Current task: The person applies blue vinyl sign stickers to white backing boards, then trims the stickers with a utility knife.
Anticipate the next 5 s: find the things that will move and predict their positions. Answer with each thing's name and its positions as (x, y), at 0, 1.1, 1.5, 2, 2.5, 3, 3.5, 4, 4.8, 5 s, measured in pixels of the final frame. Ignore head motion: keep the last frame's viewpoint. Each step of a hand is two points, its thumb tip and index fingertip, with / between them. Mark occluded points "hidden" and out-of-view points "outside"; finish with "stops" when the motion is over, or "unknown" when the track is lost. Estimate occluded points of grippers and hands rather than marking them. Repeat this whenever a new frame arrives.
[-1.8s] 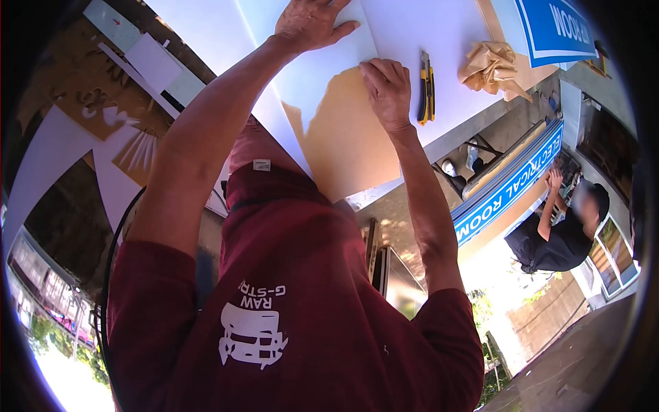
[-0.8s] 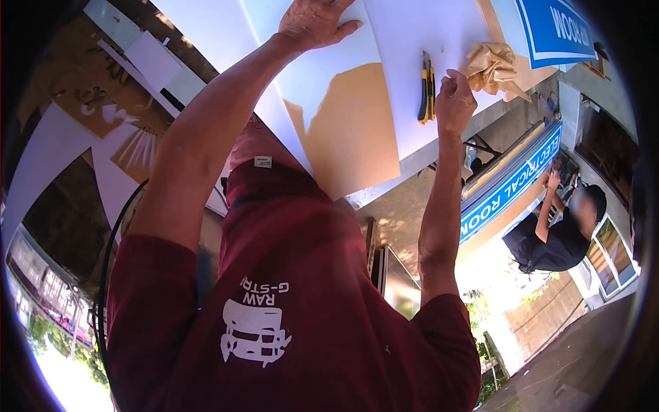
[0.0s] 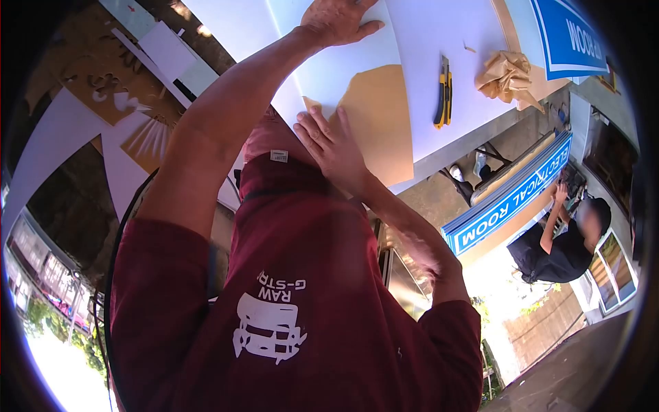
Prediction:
right hand: (313, 148)/(299, 125) (308, 104)/(306, 103) (319, 112)/(319, 107) (342, 161)/(335, 154) (425, 241)/(424, 238) (523, 81)/(524, 84) (500, 78)/(497, 76) (401, 67)/(404, 62) (405, 75)/(405, 70) (398, 75)/(403, 67)

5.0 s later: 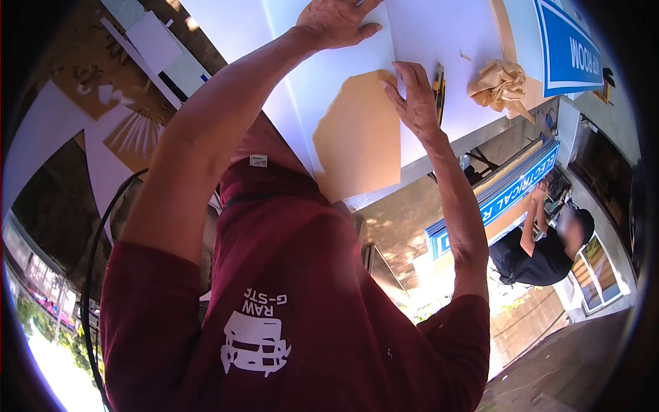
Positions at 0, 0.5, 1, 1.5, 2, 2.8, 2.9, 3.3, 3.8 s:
brown backing paper sheet: (358, 134) (357, 140) (353, 142) (354, 143) (360, 150) (355, 178) (354, 178) (358, 182) (359, 206)
left hand: (377, 25)/outside (378, 27)/outside (376, 26)/outside (383, 61)/(393, 31) (382, 61)/(394, 30) (382, 61)/(398, 33) (384, 61)/(398, 32) (384, 112)/(393, 77) (379, 106)/(389, 72)
right hand: (391, 81)/(397, 74) (386, 107)/(385, 101) (381, 125)/(384, 117) (376, 118)/(374, 104) (364, 172)/(364, 158) (367, 227)/(363, 214) (366, 225)/(362, 214) (365, 223)/(363, 214) (367, 250)/(366, 241)

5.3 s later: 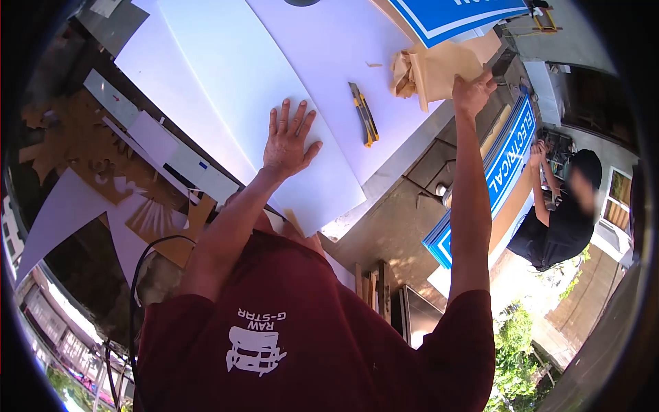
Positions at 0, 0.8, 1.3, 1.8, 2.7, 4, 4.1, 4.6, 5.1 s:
brown backing paper sheet: (445, 70) (420, 69) stops
small brown paper scrap: (292, 219) (292, 219) (292, 219) (292, 219) (292, 219) (292, 219) (292, 219) (297, 228) (355, 268)
left hand: (319, 141)/(313, 112) (244, 96)/(245, 78) (247, 98)/(245, 80) (247, 98)/(244, 81) (285, 137)/(280, 113) stops
right hand: (454, 72)/(477, 67) (319, 115)/(319, 98) (271, 150)/(278, 130) (269, 158)/(271, 146) (290, 222)/(281, 201) (297, 236)/(291, 220) (301, 236)/(296, 224) (300, 222)/(294, 215) (361, 272)/(358, 270)

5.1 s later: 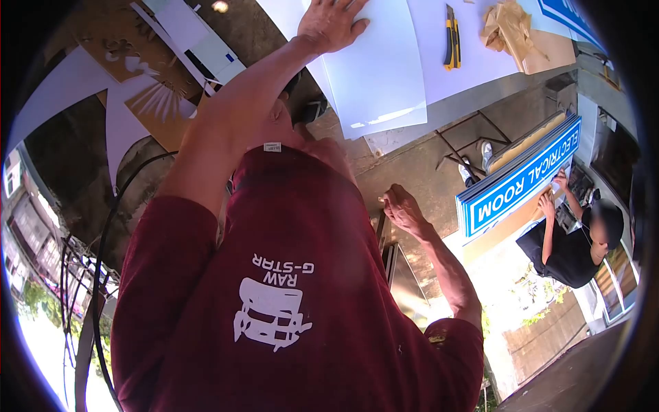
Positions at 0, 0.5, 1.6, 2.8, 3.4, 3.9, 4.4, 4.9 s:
yellow and black utility knife: (452, 39) (452, 39) (451, 37) outside (294, 32) outside hidden hidden
small brown paper scrap: (383, 199) (507, 77) hidden hidden hidden hidden hidden hidden
right hand: (388, 205)/(387, 201) (508, 78)/(505, 80) (449, 41)/(472, 44) outside (322, 18)/(314, 29) unknown

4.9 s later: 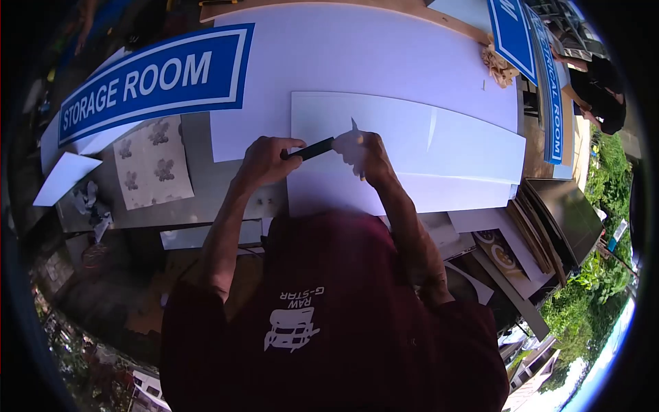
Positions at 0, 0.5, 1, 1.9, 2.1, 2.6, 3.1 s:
yellow and black utility knife: (357, 139) (332, 102) (326, 96) (321, 93) (318, 95) (317, 141) (309, 144)
black tape roll with yellow core: (307, 152) (258, 113) (248, 119) (244, 120) stops
left hand: (302, 157)/(300, 151) (288, 108)/(278, 112) (285, 98)/(279, 101) stops
right hand: (336, 142)/(337, 144) (315, 107)/(318, 111) (312, 101)/(315, 106) (305, 99)/(321, 105) (301, 103)/(318, 107) (306, 106)/(310, 119) (299, 114)/(304, 123)

